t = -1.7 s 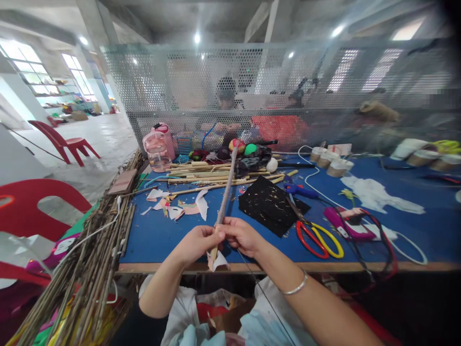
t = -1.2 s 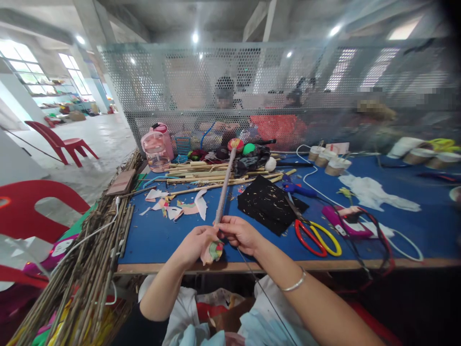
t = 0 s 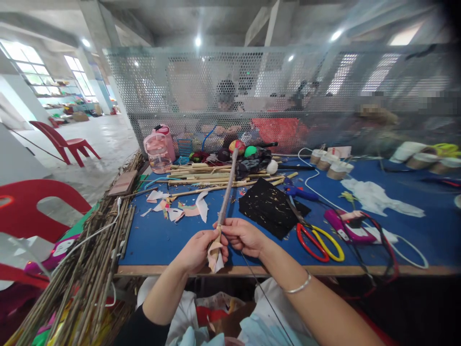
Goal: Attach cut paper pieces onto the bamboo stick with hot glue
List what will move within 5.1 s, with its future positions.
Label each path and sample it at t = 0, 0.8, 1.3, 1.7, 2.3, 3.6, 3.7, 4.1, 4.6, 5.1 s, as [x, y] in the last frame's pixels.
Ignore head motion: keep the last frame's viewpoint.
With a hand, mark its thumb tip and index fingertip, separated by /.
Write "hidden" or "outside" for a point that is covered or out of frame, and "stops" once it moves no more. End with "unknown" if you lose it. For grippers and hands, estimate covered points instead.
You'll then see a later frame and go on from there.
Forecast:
left hand: [221, 230]/[226, 244] [223, 224]/[216, 235] [224, 220]/[223, 230] [224, 223]/[224, 231] [230, 227]/[220, 237] [225, 219]/[226, 230] [224, 220]/[227, 229] [224, 220]/[222, 233] [228, 227]/[217, 235] [199, 225]/[200, 225]
right hand: [219, 228]/[218, 230] [216, 220]/[221, 222] [220, 218]/[223, 221] [222, 222]/[220, 223] [221, 219]/[225, 220] [223, 221]/[222, 223] [223, 222]/[223, 224] [224, 222]/[223, 220] [224, 223]/[223, 222] [223, 219]/[227, 220]

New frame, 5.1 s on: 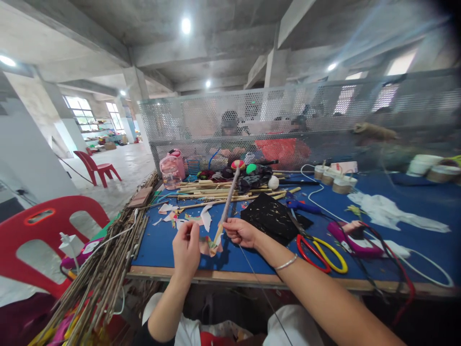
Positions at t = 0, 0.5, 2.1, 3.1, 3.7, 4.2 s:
left hand: [199, 225]/[200, 227] [219, 247]/[217, 263] [232, 234]/[229, 228] [217, 255]/[220, 263] [225, 234]/[223, 238] [222, 228]/[228, 235]

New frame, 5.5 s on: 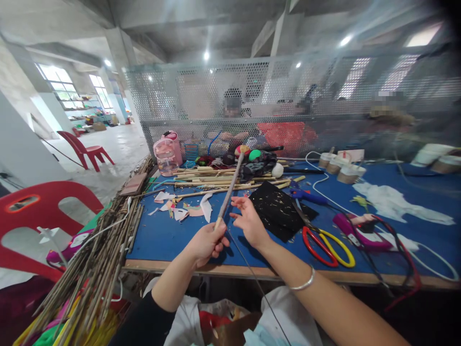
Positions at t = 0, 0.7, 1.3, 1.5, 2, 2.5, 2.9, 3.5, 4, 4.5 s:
left hand: [228, 222]/[225, 231] [220, 224]/[220, 228] [214, 218]/[221, 223] [215, 220]/[220, 223] [216, 223]/[214, 226] [218, 219]/[218, 223] [222, 218]/[217, 225] [220, 217]/[221, 228] [220, 218]/[215, 233] [218, 217]/[214, 230]
right hand: [232, 219]/[233, 204] [222, 222]/[220, 228] [223, 221]/[227, 229] [224, 223]/[228, 231] [221, 221]/[218, 219] [219, 226]/[215, 219] [219, 226]/[213, 220] [220, 225]/[217, 220] [223, 225]/[219, 220] [221, 218]/[228, 227]

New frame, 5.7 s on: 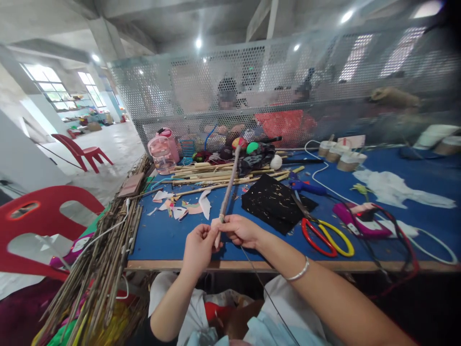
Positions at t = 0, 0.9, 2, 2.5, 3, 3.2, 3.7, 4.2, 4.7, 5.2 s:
left hand: [219, 224]/[215, 232] [225, 235]/[225, 236] [217, 218]/[216, 233] [214, 217]/[218, 225] [217, 216]/[216, 226] [222, 217]/[219, 230] [219, 219]/[219, 228] [216, 221]/[211, 233] [224, 225]/[225, 232] [224, 226]/[229, 228]
right hand: [215, 226]/[220, 226] [213, 228]/[219, 231] [221, 221]/[219, 219] [223, 221]/[218, 215] [223, 220]/[219, 217] [224, 220]/[224, 218] [220, 219]/[220, 221] [218, 220]/[222, 221] [222, 218]/[221, 219] [223, 220]/[225, 224]

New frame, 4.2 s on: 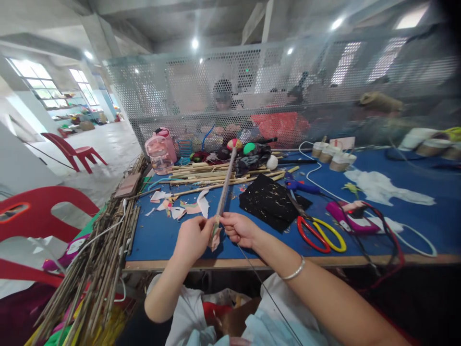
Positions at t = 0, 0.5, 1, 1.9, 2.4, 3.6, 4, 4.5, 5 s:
left hand: [214, 221]/[210, 232] [222, 224]/[223, 231] [222, 226]/[227, 228] [220, 218]/[219, 226] [221, 222]/[220, 229] [229, 225]/[220, 233] stops

